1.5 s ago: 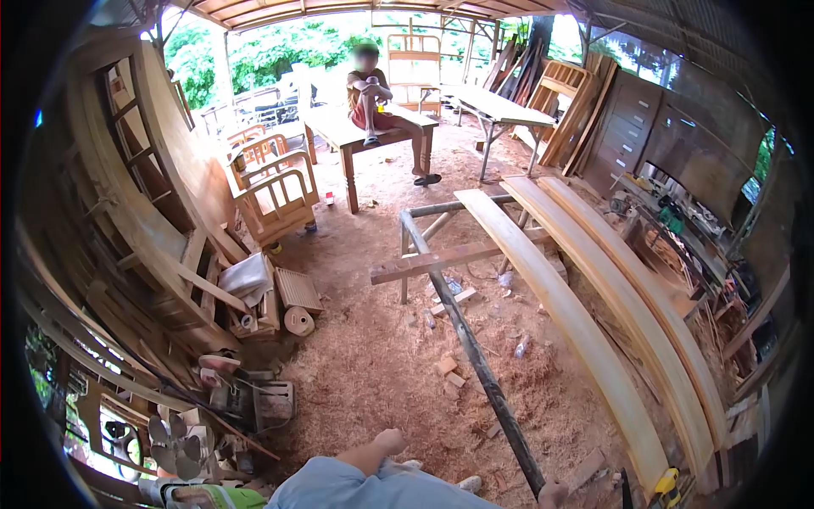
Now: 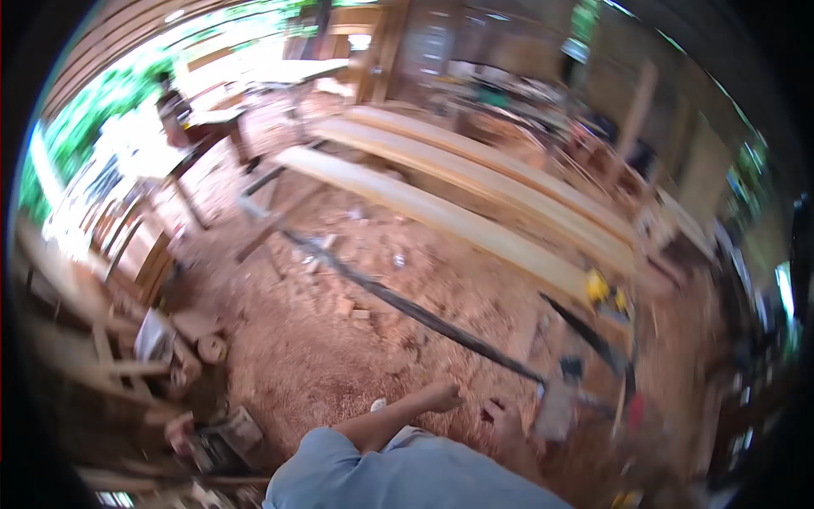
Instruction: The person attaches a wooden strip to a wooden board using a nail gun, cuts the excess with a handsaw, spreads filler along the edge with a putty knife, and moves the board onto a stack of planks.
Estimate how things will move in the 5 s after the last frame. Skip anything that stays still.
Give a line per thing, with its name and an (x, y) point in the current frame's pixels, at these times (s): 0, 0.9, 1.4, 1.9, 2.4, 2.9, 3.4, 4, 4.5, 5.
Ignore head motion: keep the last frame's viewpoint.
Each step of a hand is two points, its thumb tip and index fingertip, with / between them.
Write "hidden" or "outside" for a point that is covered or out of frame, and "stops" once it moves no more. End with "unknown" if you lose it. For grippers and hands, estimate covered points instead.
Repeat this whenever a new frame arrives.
flat metal putty knife: (571, 369) (594, 361) (599, 359) (552, 505) outside outside outside hidden hidden hidden
left hand: (468, 398)/(454, 395) (582, 372)/(567, 368) (595, 357)/(585, 357) outside outside outside (461, 502)/(451, 496) (536, 452)/(525, 453) (643, 400)/(632, 400) (646, 342)/(635, 343)
right hand: (486, 398)/(480, 401) (592, 507)/outside (636, 479)/(633, 480) (650, 419)/(647, 421) (593, 455)/(591, 454) (611, 454)/(606, 454) (624, 473)/(621, 471) (643, 474)/(641, 476) (654, 429)/(653, 433) (683, 356)/(684, 358)

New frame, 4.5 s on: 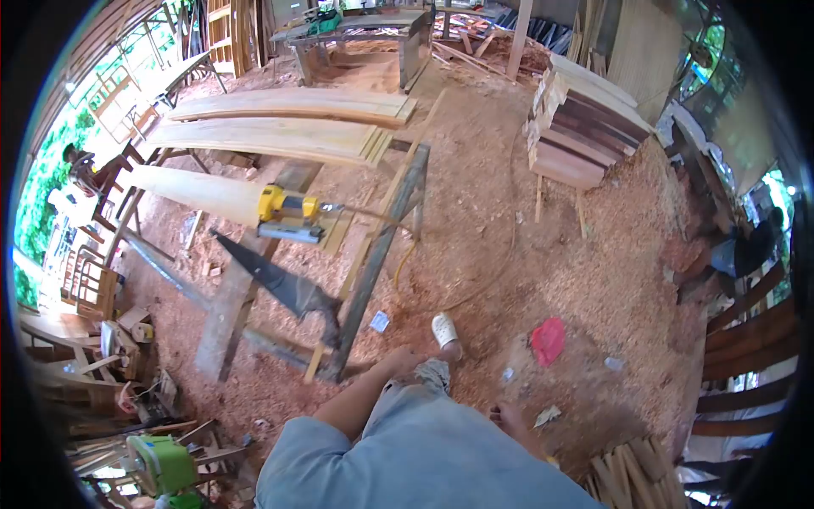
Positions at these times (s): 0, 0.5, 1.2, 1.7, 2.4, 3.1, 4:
long pale wooden board: (293, 102) (293, 102) (293, 102) (282, 129) (277, 124) (310, 132) (298, 149)
left hand: (426, 358)/(417, 353) (444, 259)/(434, 261) (454, 308)/(449, 314) (429, 203)/(428, 218) (460, 278)/(459, 298) (445, 155)/(450, 162) (415, 205)/(422, 216)
right hand: (497, 400)/(494, 407) (550, 282)/(551, 284) (406, 104)/(408, 107) (399, 108)/(403, 115) (406, 124)/(405, 127) (445, 128)/(438, 137) (435, 183)/(426, 195)

